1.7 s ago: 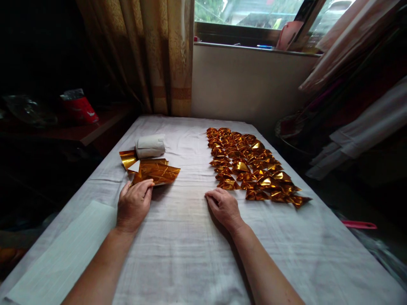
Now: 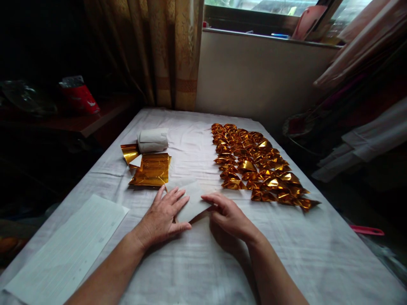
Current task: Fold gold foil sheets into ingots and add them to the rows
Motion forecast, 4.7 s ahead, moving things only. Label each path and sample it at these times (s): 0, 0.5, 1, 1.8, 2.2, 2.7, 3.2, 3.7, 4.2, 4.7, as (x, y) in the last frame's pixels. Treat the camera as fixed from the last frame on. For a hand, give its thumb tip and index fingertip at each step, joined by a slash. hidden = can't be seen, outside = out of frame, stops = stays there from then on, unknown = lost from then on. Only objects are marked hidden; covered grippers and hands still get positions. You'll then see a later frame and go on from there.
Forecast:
left hand: (191, 229)/(190, 198) (193, 234)/(196, 208) (183, 206)/(188, 187) (186, 205)/(184, 186) (183, 202)/(182, 190) (180, 200)/(180, 190) (180, 199)/(179, 192) (179, 199)/(180, 193) (180, 199)/(181, 195) (189, 207)/(194, 196)
right hand: (214, 212)/(200, 200) (208, 203)/(204, 206) (201, 196)/(199, 191) (201, 200)/(201, 198) (202, 199)/(202, 184) (201, 198)/(201, 185) (203, 195)/(201, 186) (202, 195)/(200, 194) (202, 195)/(200, 195) (206, 190)/(203, 188)

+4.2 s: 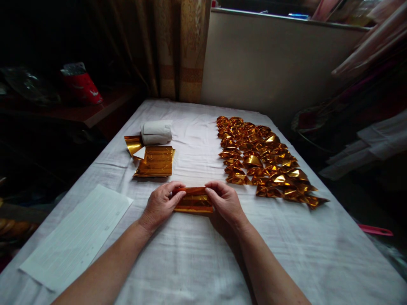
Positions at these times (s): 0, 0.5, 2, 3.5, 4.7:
gold foil sheet with white backing: (194, 200) (198, 193) stops
left hand: (183, 191)/(184, 188) (192, 200)/(197, 189) (199, 216)/(202, 193) (197, 198)/(202, 194) (181, 197)/(197, 189)
right hand: (206, 189)/(203, 189) (210, 183)/(207, 181) (211, 184)/(206, 184) (202, 199)/(203, 200) (208, 200)/(202, 194)

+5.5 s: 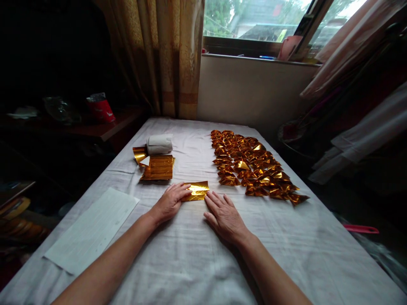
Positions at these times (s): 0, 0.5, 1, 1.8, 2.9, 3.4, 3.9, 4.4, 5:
gold foil sheet with white backing: (196, 191) (195, 190) (196, 190) (196, 187) (201, 181) (196, 191) (197, 190) (197, 189) (197, 187)
left hand: (181, 197)/(193, 193) (192, 201)/(191, 199) (194, 201)/(194, 197) (192, 199)/(195, 189) (194, 201)/(197, 190) (189, 199)/(191, 192) (190, 198)/(190, 198) (189, 193)/(189, 193) (200, 206)/(205, 199)
right hand: (205, 212)/(202, 197) (205, 201)/(203, 198) (208, 199)/(209, 196) (208, 193)/(207, 183) (209, 189)/(203, 186) (201, 195)/(199, 194) (208, 196)/(206, 196) (208, 190)/(211, 193) (208, 190)/(211, 193)

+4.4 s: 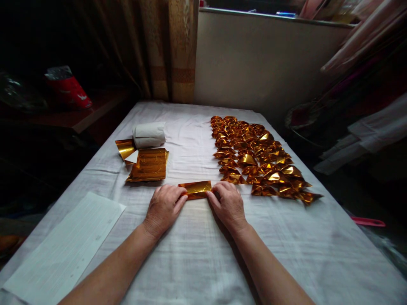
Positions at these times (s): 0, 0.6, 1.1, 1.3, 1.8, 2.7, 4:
left hand: (185, 196)/(185, 195) (199, 214)/(204, 203) (200, 216)/(201, 199) (200, 216)/(202, 198) (193, 214)/(196, 198) (190, 210)/(194, 198) (186, 207)/(188, 200)
right hand: (208, 191)/(211, 193) (209, 190)/(212, 193) (212, 189)/(211, 188) (204, 198)/(200, 190) (203, 210)/(201, 193) (206, 206)/(208, 187) (209, 210)/(208, 192)

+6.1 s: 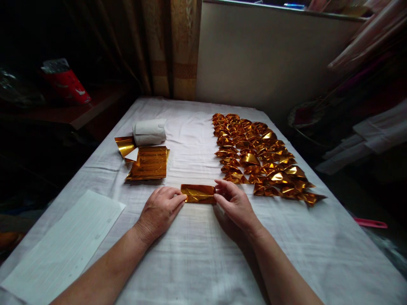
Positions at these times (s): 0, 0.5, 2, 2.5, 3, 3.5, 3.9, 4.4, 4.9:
left hand: (184, 201)/(186, 199) (182, 198)/(186, 196) (180, 198)/(192, 194) (183, 206)/(190, 204) (188, 205)/(186, 206) (186, 202)/(189, 194) (186, 202)/(190, 200) (185, 202)/(189, 200) (196, 201)/(190, 197)
right hand: (216, 194)/(213, 181) (216, 202)/(211, 183) (213, 193)/(208, 190) (206, 205)/(202, 203) (211, 202)/(209, 203) (211, 195)/(213, 196) (206, 197)/(209, 189) (213, 197)/(215, 194) (216, 196)/(218, 196)

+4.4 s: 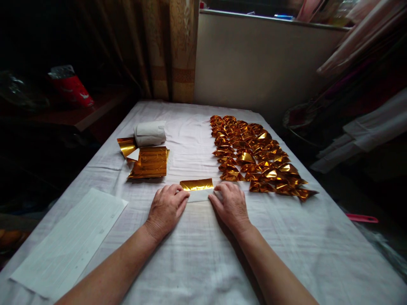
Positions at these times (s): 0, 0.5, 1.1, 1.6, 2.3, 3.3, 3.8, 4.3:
gold foil sheet with white backing: (197, 190) (198, 189) (197, 191) (198, 189) (200, 199) (199, 197) (199, 197) (197, 192)
left hand: (185, 199)/(189, 196) (195, 198)/(189, 194) (184, 202)/(183, 196) (184, 196)/(185, 196) (191, 205)/(197, 198) (193, 215)/(197, 199) (193, 216)/(198, 199) (190, 201)/(191, 203)
right hand: (211, 193)/(214, 191) (214, 193)/(216, 192) (213, 196)/(213, 185) (215, 195)/(211, 193) (215, 188)/(211, 192) (225, 207)/(207, 196) (213, 205)/(206, 200) (209, 197)/(205, 199)

